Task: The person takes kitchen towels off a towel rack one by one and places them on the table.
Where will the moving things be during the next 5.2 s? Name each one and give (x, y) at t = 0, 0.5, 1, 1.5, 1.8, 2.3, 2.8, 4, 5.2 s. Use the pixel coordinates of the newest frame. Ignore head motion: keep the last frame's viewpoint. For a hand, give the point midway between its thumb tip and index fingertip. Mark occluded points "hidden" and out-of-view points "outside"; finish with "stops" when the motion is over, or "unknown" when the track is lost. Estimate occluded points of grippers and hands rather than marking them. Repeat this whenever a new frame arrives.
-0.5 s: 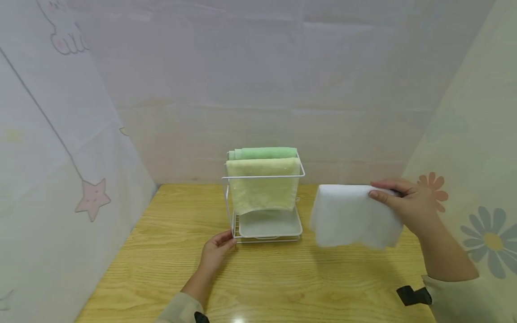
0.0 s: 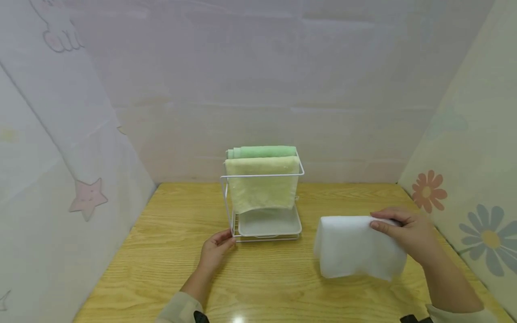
white towel: (360, 247) (352, 244) (348, 243) (348, 245) (348, 247) (347, 248) (345, 247) (359, 239) (398, 220)
right hand: (364, 219) (353, 219) (344, 213) (344, 215) (354, 220) (355, 222) (350, 221) (325, 243) (376, 230)

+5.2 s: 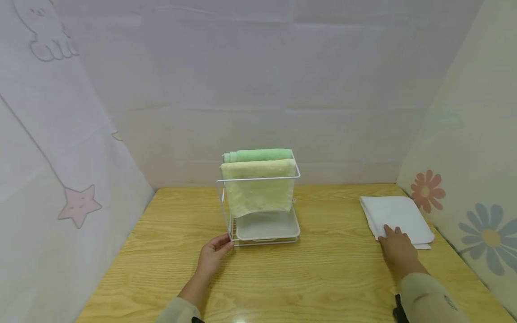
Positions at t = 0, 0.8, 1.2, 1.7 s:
right hand: (375, 231) (374, 223) (350, 191) (313, 157)

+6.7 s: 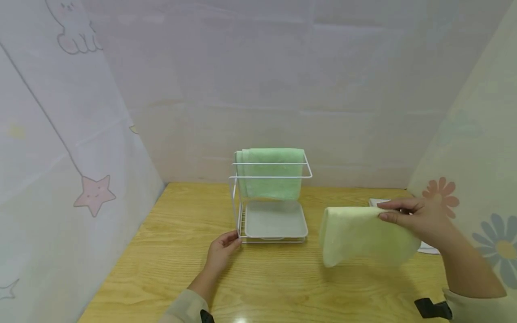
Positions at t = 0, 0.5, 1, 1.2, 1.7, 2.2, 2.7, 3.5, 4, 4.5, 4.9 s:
yellow towel: (368, 237) (366, 263) (356, 253) (353, 251) (352, 250) (352, 250) (352, 250) (354, 248) (352, 229) (349, 219) (349, 216)
right hand: (373, 211) (365, 238) (352, 227) (348, 224) (344, 223) (346, 223) (343, 229) (329, 253) (331, 235) (330, 225) (330, 222)

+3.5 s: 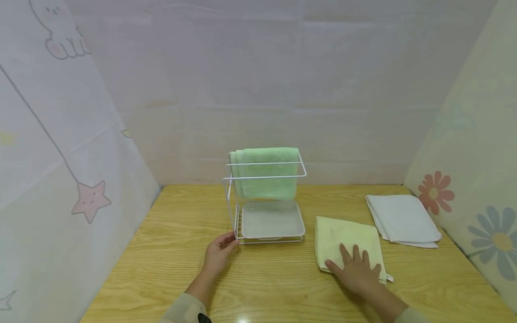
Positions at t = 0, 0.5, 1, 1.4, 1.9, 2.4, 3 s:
yellow towel: (349, 247) (347, 227) (345, 217) (344, 214) (338, 213) stops
right hand: (327, 251) (328, 233) (327, 223) (327, 220) (329, 210) (325, 170) (292, 142)

